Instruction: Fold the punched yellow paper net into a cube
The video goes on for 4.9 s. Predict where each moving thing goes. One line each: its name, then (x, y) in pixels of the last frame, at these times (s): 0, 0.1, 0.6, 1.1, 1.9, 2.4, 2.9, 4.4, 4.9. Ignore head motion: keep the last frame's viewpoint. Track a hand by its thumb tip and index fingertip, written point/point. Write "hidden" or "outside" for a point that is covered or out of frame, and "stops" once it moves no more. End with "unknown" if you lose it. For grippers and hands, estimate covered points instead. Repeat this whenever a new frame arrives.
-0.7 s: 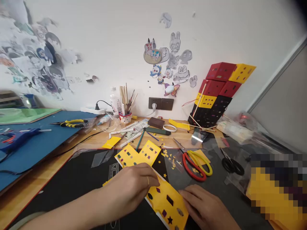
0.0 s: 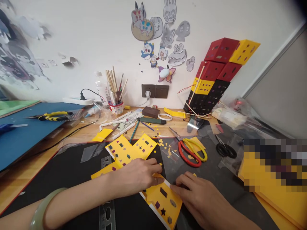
punched yellow paper net: (142, 171) (142, 172) (141, 173) (141, 173) (137, 174) (138, 177) (138, 177) (133, 174) (132, 174)
white tape backing strip: hidden hidden hidden hidden (163, 181) (151, 172) (150, 171) hidden (145, 168)
left hand: (159, 182)/(162, 181) (159, 182)/(162, 180) (158, 183)/(160, 181) (157, 182)/(161, 181) (147, 179)/(161, 178) (145, 171)/(146, 171) (144, 172)/(144, 171) (134, 163)/(133, 166) (133, 163)/(134, 166)
right hand: (182, 194)/(173, 193) (186, 197)/(174, 197) (183, 194)/(174, 195) (179, 194)/(172, 193) (176, 186)/(169, 187) (161, 173)/(154, 175) (159, 175)/(156, 179) (146, 166)/(144, 170) (159, 174)/(153, 177)

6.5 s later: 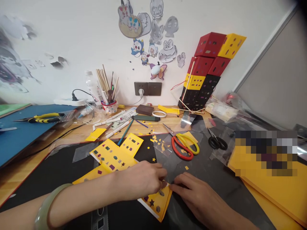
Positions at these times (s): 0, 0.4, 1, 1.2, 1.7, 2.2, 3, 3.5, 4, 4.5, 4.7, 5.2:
left hand: (162, 186)/(160, 186) (162, 186)/(161, 185) (161, 182)/(162, 185) (162, 183)/(160, 186) (164, 183)/(160, 187) (166, 181)/(168, 185) (165, 181)/(168, 186) (164, 181)/(168, 185) (165, 182)/(169, 186) stops

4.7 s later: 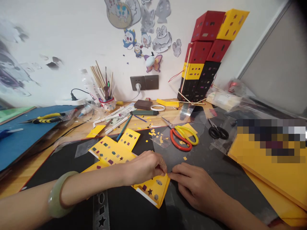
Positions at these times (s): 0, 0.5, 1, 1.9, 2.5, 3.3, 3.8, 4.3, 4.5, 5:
punched yellow paper net: (125, 160) (125, 159) (126, 160) (127, 165) (128, 167) (127, 167) (124, 166) (124, 163) stops

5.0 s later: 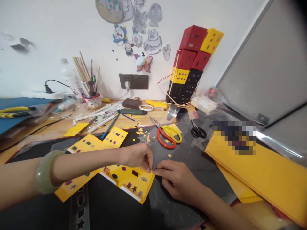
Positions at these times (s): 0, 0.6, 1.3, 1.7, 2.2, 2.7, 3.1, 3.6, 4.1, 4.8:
left hand: (150, 173)/(151, 172) (149, 174)/(151, 171) (150, 175)/(151, 171) (149, 172)/(152, 171) (149, 173)/(151, 170) (144, 170)/(146, 168) (136, 160)/(140, 159) (131, 162)/(135, 161) stops
right hand: (163, 177)/(152, 175) (163, 176)/(151, 175) (163, 176)/(151, 175) (163, 176)/(151, 175) (164, 176)/(152, 175) (162, 176)/(152, 175) (156, 169)/(149, 176) (139, 164)/(133, 168) stops

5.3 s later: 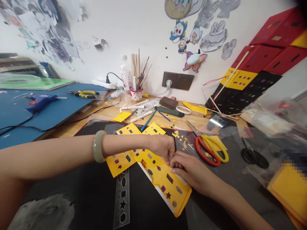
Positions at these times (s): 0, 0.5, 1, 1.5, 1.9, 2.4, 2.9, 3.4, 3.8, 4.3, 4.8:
left hand: (168, 165)/(171, 165) (168, 164)/(172, 166) (168, 163)/(172, 165) (167, 163)/(173, 166) (167, 163)/(172, 166) (168, 164)/(171, 166) (167, 164)/(172, 166) (168, 163)/(172, 167) (166, 163)/(172, 167) (167, 164)/(170, 165) (170, 156)/(171, 158)
right hand: (175, 168)/(174, 172) (175, 168)/(174, 173) (174, 168)/(173, 171) (174, 168)/(172, 171) (173, 168)/(170, 171) (173, 167)/(170, 171) (174, 168)/(171, 172) (175, 168)/(173, 174) (175, 167)/(175, 173) (195, 167)/(199, 177) (191, 170)/(187, 162)

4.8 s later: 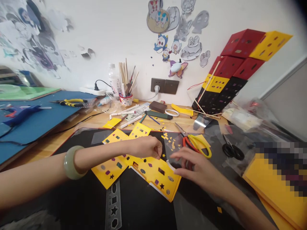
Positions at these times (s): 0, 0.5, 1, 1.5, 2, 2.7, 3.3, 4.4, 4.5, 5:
punched yellow paper net: (138, 160) (141, 155) (141, 151) (141, 151) (144, 148) (155, 136) stops
white tape backing strip: (171, 166) (203, 123) hidden hidden hidden hidden hidden hidden hidden hidden
left hand: (158, 158)/(159, 159) (164, 142)/(162, 144) (163, 137)/(161, 140) (166, 136)/(163, 139) (177, 133)/(179, 135) (187, 161)/(186, 166) (188, 165)/(194, 167) (194, 162)/(196, 163) (191, 161)/(194, 163) (182, 156)/(184, 163)
right hand: (176, 168)/(173, 161) (208, 135)/(205, 140) (205, 140)/(202, 137) (190, 154)/(187, 162) (190, 153)/(185, 163) (188, 157)/(186, 177) (192, 160)/(190, 180) (190, 160)/(187, 172) (189, 160)/(185, 171) (188, 160)/(185, 174)

